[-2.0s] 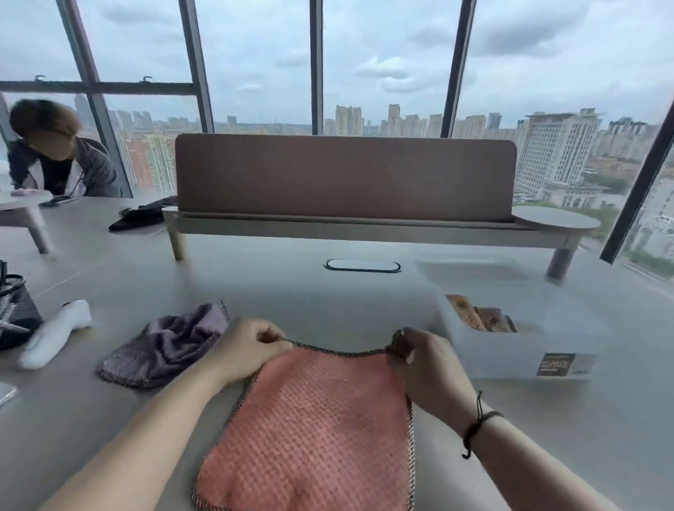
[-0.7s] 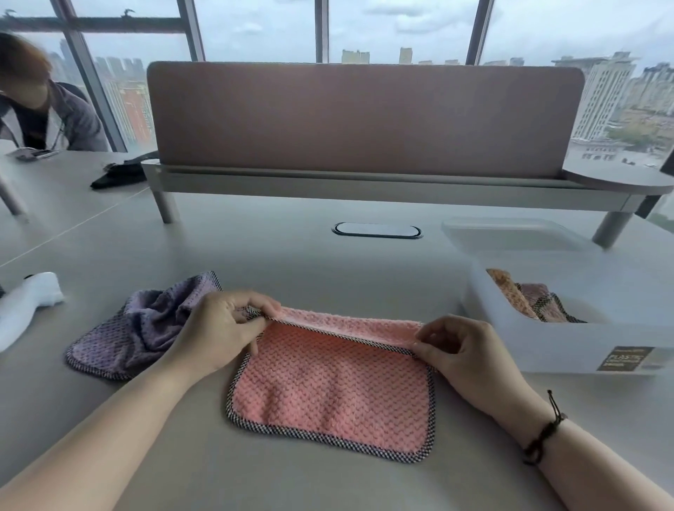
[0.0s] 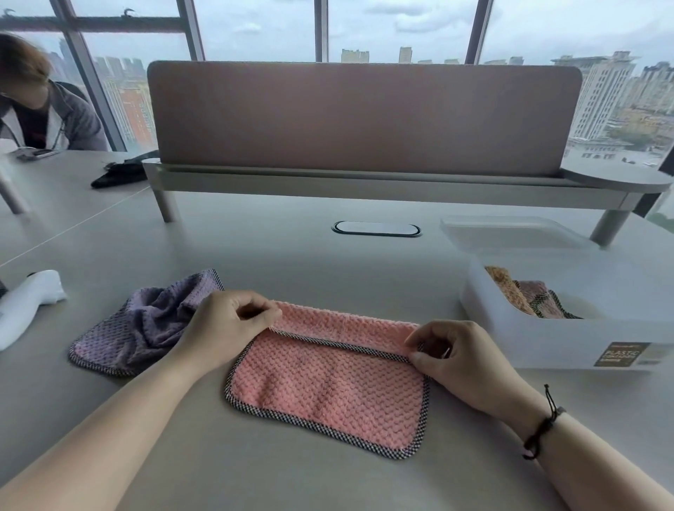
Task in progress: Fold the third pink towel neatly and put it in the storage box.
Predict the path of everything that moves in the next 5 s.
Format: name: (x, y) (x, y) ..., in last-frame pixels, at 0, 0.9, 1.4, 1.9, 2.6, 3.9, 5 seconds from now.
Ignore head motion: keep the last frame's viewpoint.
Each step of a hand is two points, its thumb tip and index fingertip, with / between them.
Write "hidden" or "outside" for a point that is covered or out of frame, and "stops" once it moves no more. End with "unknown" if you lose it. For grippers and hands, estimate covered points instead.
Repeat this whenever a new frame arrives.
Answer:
pink towel: (332, 374) (330, 382) (343, 375) (353, 370) (361, 353) (359, 353) (371, 378)
left hand: (279, 314)/(280, 314) (290, 310)/(293, 302) (345, 393)/(346, 321) (349, 378)/(348, 315) (344, 410)/(353, 384) (332, 365)/(323, 349) (314, 398)/(333, 391)
right hand: (408, 359)/(406, 353) (366, 352)/(375, 332) (333, 426)/(345, 331) (362, 421)/(361, 326) (363, 390)/(377, 391) (392, 349)/(423, 362) (383, 397)/(400, 311)

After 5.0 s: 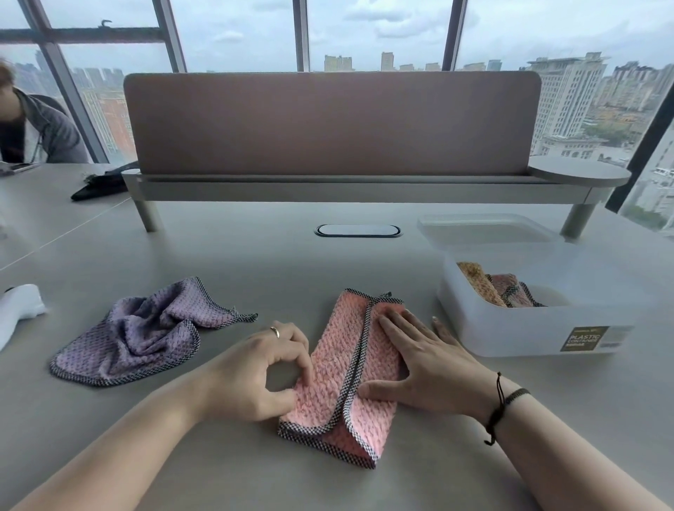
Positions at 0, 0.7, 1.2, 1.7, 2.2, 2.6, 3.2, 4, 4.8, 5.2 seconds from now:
pink towel: (350, 374) (363, 378) (375, 381) (374, 379) (373, 380) (372, 381) (363, 375) (361, 363) (363, 353) (364, 353)
left hand: (295, 396)/(313, 388) (359, 506)/(401, 409) outside/(418, 399) (382, 378)/(389, 338) (380, 359)/(359, 304) (379, 364)/(368, 307) (364, 362)/(361, 307) (342, 471)/(355, 400) (350, 370)/(340, 371) (354, 374)/(347, 354)
right hand: (361, 391)/(378, 308) (367, 352)/(376, 302) (362, 339)/(360, 302) (370, 333)/(370, 299) (372, 334)/(367, 299) (367, 337)/(369, 301) (397, 379)/(358, 346) (387, 407)/(366, 391) (387, 375)/(405, 350) (392, 381)/(396, 358)

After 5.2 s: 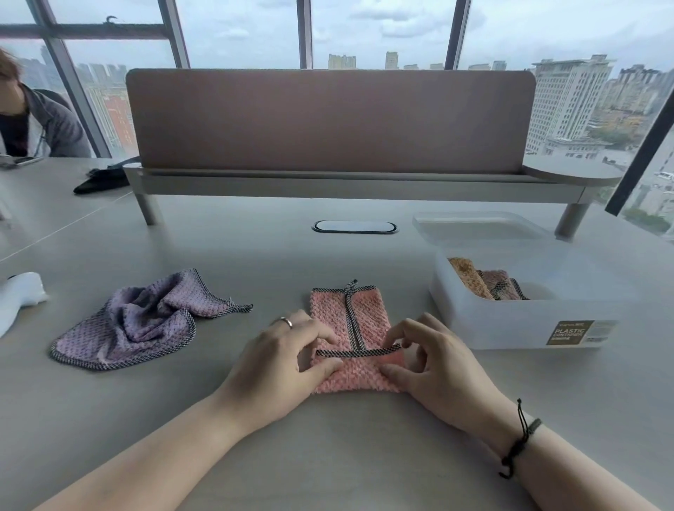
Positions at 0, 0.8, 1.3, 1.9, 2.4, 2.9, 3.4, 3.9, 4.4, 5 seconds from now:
pink towel: (354, 341) (354, 337) (354, 334) (351, 341) (354, 341) (349, 337) (344, 340) (343, 339) (337, 343) (339, 345)
left hand: (343, 361)/(337, 343) (350, 396)/(370, 355) (331, 367)/(344, 344) (329, 342)/(319, 330) (317, 347)/(344, 335) (350, 387)/(362, 335) (329, 342)/(320, 324) (322, 325)/(309, 315) (346, 334)/(346, 315) (359, 353)/(353, 307)
right hand: (380, 369)/(385, 347) (376, 388)/(367, 360) (374, 369)/(371, 349) (376, 345)/(384, 333) (375, 344)/(377, 336) (372, 363)/(355, 333) (380, 350)/(386, 337) (371, 332)/(377, 330) (352, 378)/(348, 370) (359, 354)/(357, 345)

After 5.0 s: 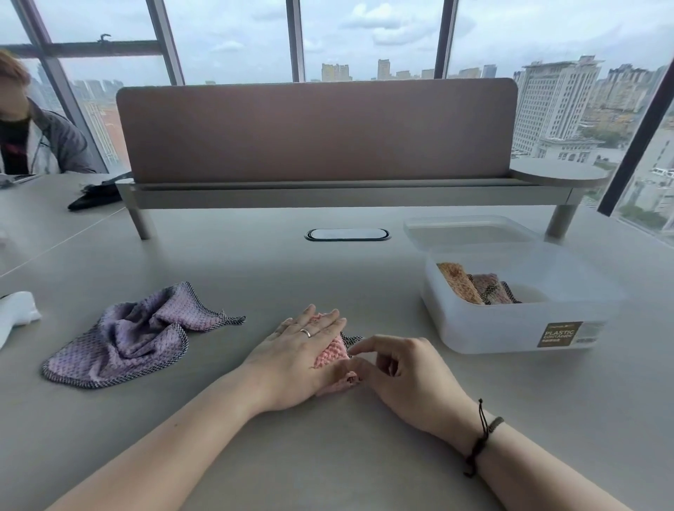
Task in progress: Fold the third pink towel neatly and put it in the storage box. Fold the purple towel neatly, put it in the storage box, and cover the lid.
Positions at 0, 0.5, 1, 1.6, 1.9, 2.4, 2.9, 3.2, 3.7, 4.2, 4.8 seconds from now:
pink towel: (331, 354) (327, 350) (355, 351) (502, 249) (501, 283) (488, 285) stops
purple towel: (132, 337) (132, 337) (132, 337) (132, 337) (132, 337) (132, 337) (132, 337) (132, 334) (238, 308) (236, 348) (291, 346)
left hand: (350, 362)/(345, 315) (327, 326)/(298, 300) (358, 336)/(347, 295) (506, 231)/(464, 195) (487, 275)/(494, 249) (470, 269)/(482, 256) (282, 302)/(257, 281) (266, 310)/(249, 294) (303, 347)/(323, 325) (333, 362)/(346, 337) (304, 338)/(298, 306)
right hand: (349, 363)/(347, 353) (345, 378)/(340, 357) (371, 335)/(389, 295) (511, 247)/(510, 220) (523, 292)/(507, 284) (502, 288)/(489, 285) (436, 267)/(430, 266) (326, 347)/(324, 327) (315, 356)/(320, 319) (337, 342)/(333, 340) (356, 316)/(374, 334)

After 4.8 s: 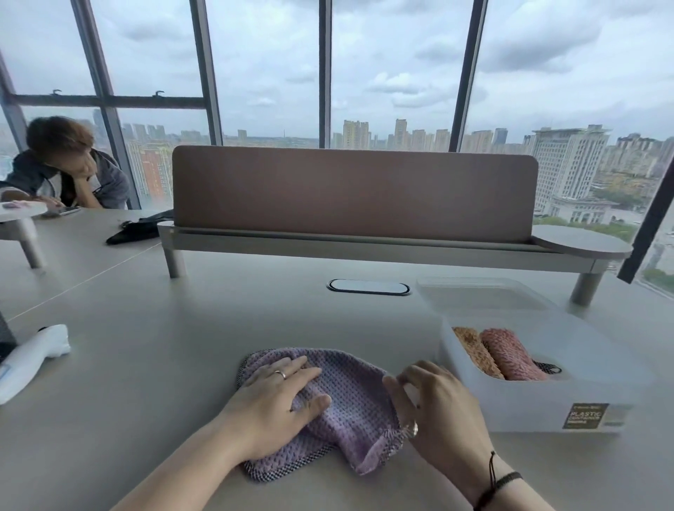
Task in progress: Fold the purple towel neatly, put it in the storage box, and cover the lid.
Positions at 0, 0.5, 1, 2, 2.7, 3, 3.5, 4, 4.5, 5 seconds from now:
purple towel: (326, 411) (322, 418) (322, 425) (337, 415) (317, 411) (321, 401) (323, 415) (332, 428) (343, 441) (356, 436)
left hand: (329, 397)/(321, 361) (286, 489)/(314, 364) (336, 409)/(329, 367) (326, 413)/(320, 365) (300, 406)/(287, 353) (299, 408)/(289, 353) (303, 403)/(289, 351) (306, 485)/(312, 364) (320, 415)/(323, 354) (308, 367)/(305, 350)
right hand: (384, 378)/(399, 398) (359, 404)/(369, 391) (333, 455)/(331, 414) (320, 429)/(348, 406) (345, 475)/(330, 426) (386, 417)/(375, 396) (369, 498)/(364, 477) (333, 469)/(341, 383) (342, 436)/(352, 381) (394, 361)/(397, 346)

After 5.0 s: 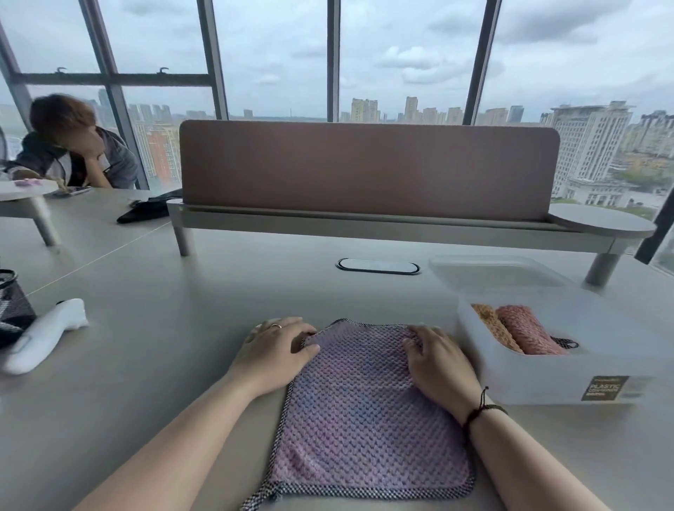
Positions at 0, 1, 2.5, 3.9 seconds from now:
purple towel: (366, 409) (360, 412) (352, 414) (353, 416)
left hand: (319, 344)/(315, 328) (305, 334)/(311, 327) (299, 355)/(300, 340) (354, 419)/(352, 351)
right hand: (404, 339)/(407, 325) (415, 350)/(406, 341) (415, 363)/(415, 363) (360, 391)/(371, 345)

